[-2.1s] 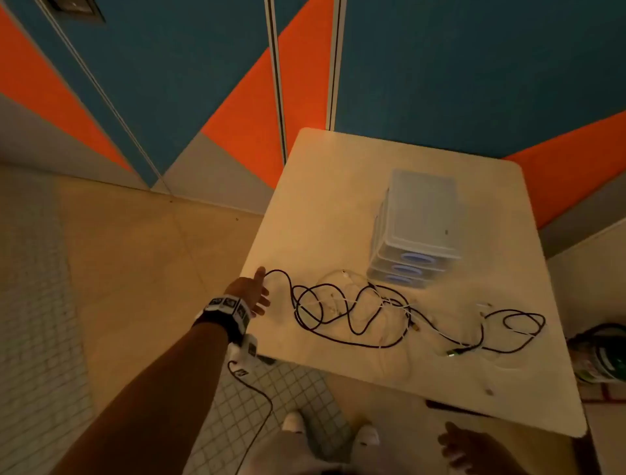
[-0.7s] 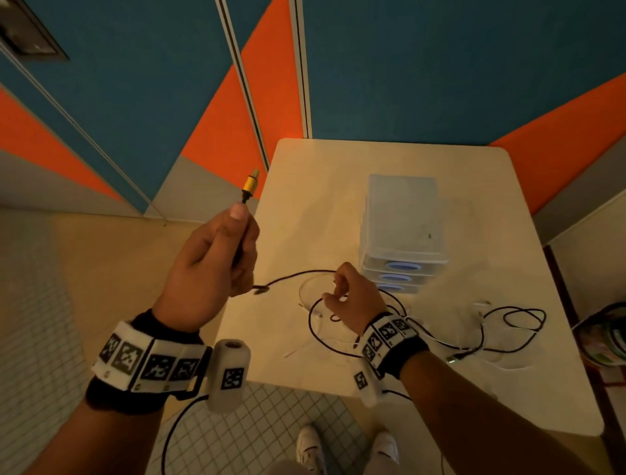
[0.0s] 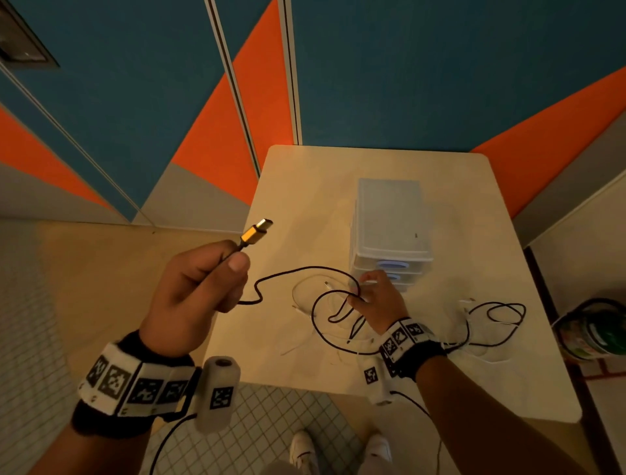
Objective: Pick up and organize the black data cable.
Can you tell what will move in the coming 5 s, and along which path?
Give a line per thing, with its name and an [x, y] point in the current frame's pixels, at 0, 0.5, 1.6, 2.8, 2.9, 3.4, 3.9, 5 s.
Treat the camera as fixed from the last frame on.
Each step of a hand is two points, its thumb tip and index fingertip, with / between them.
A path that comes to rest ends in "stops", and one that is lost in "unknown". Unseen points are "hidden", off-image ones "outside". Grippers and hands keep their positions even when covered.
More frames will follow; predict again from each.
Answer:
black cable with gold plug: [313, 267] [343, 268] [358, 182] [357, 210] [372, 207] [341, 269] [355, 276] [290, 271]
left hand: [244, 255]/[226, 292] [330, 262]/[335, 245] [290, 242]/[282, 250] [335, 175]/[350, 207] [353, 170]/[366, 203] [336, 248]/[336, 255] [366, 245]/[372, 234] [316, 214]/[318, 232]
right hand: [347, 300]/[359, 283] [342, 281]/[341, 264] [372, 223]/[364, 232] [374, 305]/[370, 277] [366, 304]/[363, 272] [385, 242]/[374, 240] [369, 248]/[365, 250] [375, 299]/[372, 291]

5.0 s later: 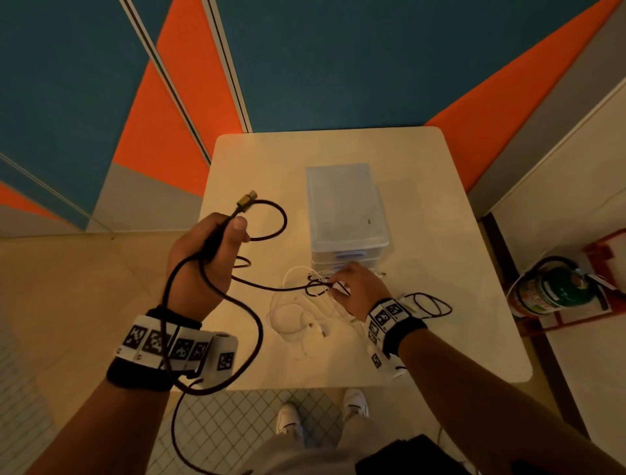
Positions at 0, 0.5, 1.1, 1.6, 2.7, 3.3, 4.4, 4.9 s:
black cable with gold plug: [230, 279] [284, 304] [319, 292] [284, 276] [201, 273] [179, 258] [210, 301] [204, 290]
left hand: [237, 221]/[244, 240] [316, 276]/[296, 273] [343, 269]/[326, 278] [318, 260]/[311, 267] [214, 238]/[221, 251] [168, 210]/[176, 221] [260, 267]/[257, 278] [249, 262]/[240, 268]
right hand: [330, 292]/[328, 283] [327, 267]/[329, 265] [329, 270]/[330, 259] [315, 276]/[321, 273] [332, 274]/[330, 267] [347, 274]/[343, 271] [353, 273]/[351, 245] [419, 270]/[418, 300]

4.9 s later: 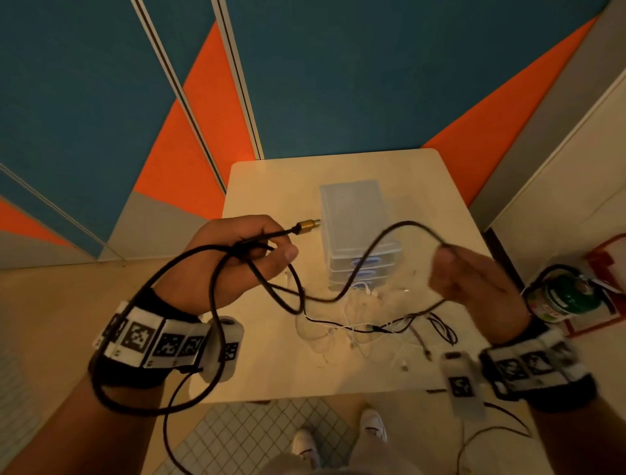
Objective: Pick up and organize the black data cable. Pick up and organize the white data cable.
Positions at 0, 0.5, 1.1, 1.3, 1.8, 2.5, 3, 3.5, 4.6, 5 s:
black cable with gold plug: [259, 274] [207, 286] [308, 398] [285, 358] [382, 392] [362, 436] [353, 350] [358, 415] [296, 450] [281, 456]
white data cable: hidden hidden hidden hidden hidden [416, 403] [416, 403] [416, 403] [299, 385] [293, 337]
left hand: [300, 246]/[290, 253] [224, 223]/[232, 238] [374, 332]/[375, 339] [322, 312]/[328, 324] [415, 357]/[409, 347] [352, 408]/[368, 407] [337, 332]/[352, 332] [328, 330]/[335, 347] [264, 395]/[279, 409] [259, 403]/[274, 413]
right hand: [440, 251]/[441, 280] [444, 353]/[437, 381] [386, 460]/[365, 435] [398, 473]/[407, 471] [411, 386]/[389, 339] [484, 439]/[437, 413] [403, 367]/[426, 397] [387, 396]/[365, 362] [287, 340]/[295, 335] [296, 302]/[298, 299]

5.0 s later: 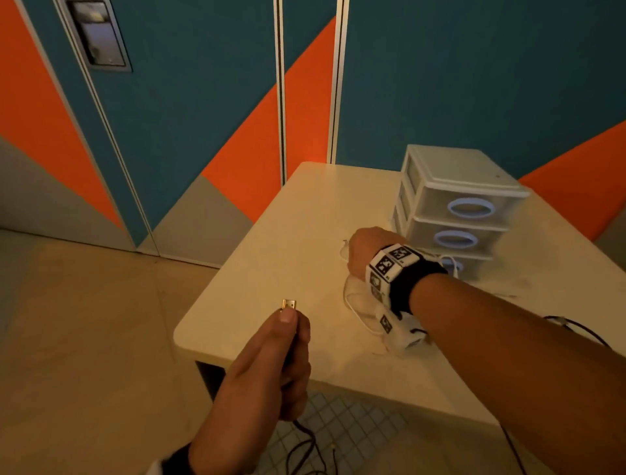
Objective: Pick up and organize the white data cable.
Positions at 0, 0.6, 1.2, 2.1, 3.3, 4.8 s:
black cable with gold plug: [303, 431] [360, 355] [321, 310] [370, 371] [323, 357] [361, 321]
white data cable: [348, 284] [392, 276] [372, 241] [419, 284] [422, 250] [424, 235]
left hand: [291, 310]/[308, 347] [381, 228]/[363, 259] [252, 165]/[281, 207] [407, 267]/[388, 290] [368, 249]/[337, 250] [360, 130]/[334, 191]
right hand: [354, 259]/[356, 260] [376, 262]/[377, 260] [415, 280]/[414, 297] [402, 270]/[402, 273] [421, 274]/[423, 276] [431, 278]/[429, 277]

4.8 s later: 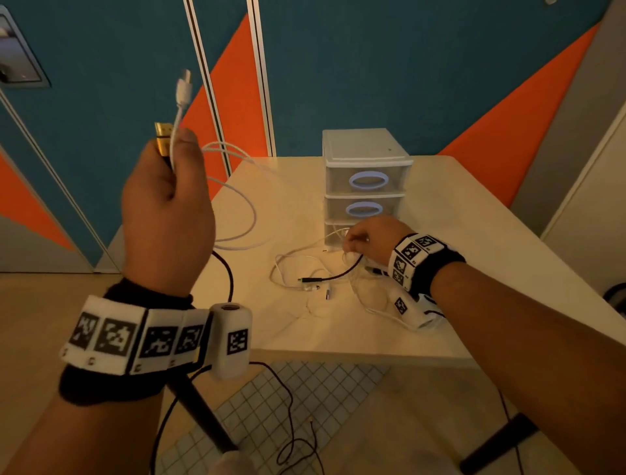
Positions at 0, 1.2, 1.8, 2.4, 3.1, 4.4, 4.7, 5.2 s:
black cable with gold plug: [230, 279] [282, 453] outside outside outside [269, 438] [265, 439] [309, 353]
white data cable: [245, 201] [362, 241] outside outside [367, 474] [292, 327] [305, 366] [313, 359]
left hand: [189, 126]/[191, 178] [324, 302]/[338, 323] [307, 308]/[299, 331] [349, 364]/[331, 343] [319, 358]/[334, 325] [276, 282]/[295, 290] [292, 292]/[308, 293] [254, 229]/[277, 249]
right hand: [344, 245]/[345, 245] [600, 105]/[564, 113] [395, 304]/[412, 349] [335, 318]/[322, 317] [330, 364]/[295, 331] [283, 345]/[286, 352] [299, 333]/[293, 341] [286, 293]/[291, 283]

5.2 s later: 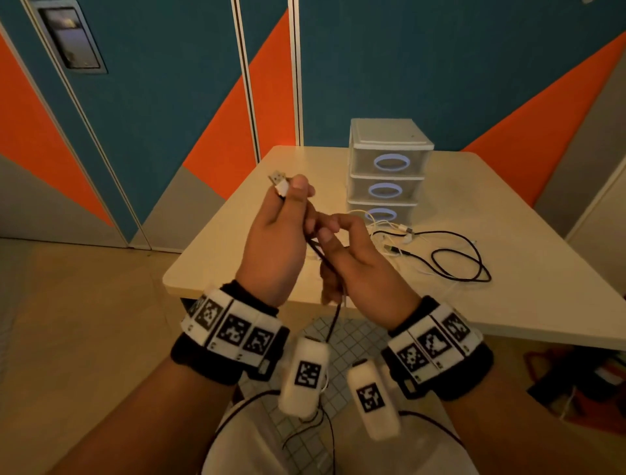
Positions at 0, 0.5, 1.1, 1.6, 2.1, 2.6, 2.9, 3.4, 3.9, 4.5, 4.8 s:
black cable with gold plug: [335, 284] [310, 293] [295, 293] [278, 323] [290, 308] [318, 290] [317, 281] [287, 274] [313, 333] [307, 267] [305, 257]
white data cable: [337, 289] [305, 288] [295, 299] [281, 343] [286, 319] [322, 304] [320, 299] [294, 295] [296, 328] [309, 326] [311, 320]
second white data cable: [377, 230] [377, 230] [377, 230] [322, 230] [344, 228] [358, 235] [354, 207] [354, 195] [370, 157] [366, 171] [358, 164]
thin black cable: [452, 256] [452, 256] [452, 256] [452, 256] [452, 256] [452, 256] [452, 256] [452, 256] [384, 201] [368, 209] [352, 191]
left hand: [299, 179]/[314, 198] [192, 138]/[211, 164] [203, 169]/[223, 204] [254, 224]/[259, 251] [313, 224]/[302, 243] [346, 211]/[342, 214] [323, 179]/[319, 188] [273, 168]/[281, 183] [355, 180]/[343, 177] [331, 165]/[327, 182] [312, 150]/[314, 174]
right hand: [319, 234]/[323, 230] [357, 340]/[354, 370] [330, 322]/[335, 356] [345, 213]/[340, 206] [342, 225]/[358, 222] [341, 230]/[350, 226] [351, 235]/[348, 237] [377, 188]/[373, 203] [382, 178]/[371, 197] [383, 202]/[374, 212] [372, 197]/[368, 203]

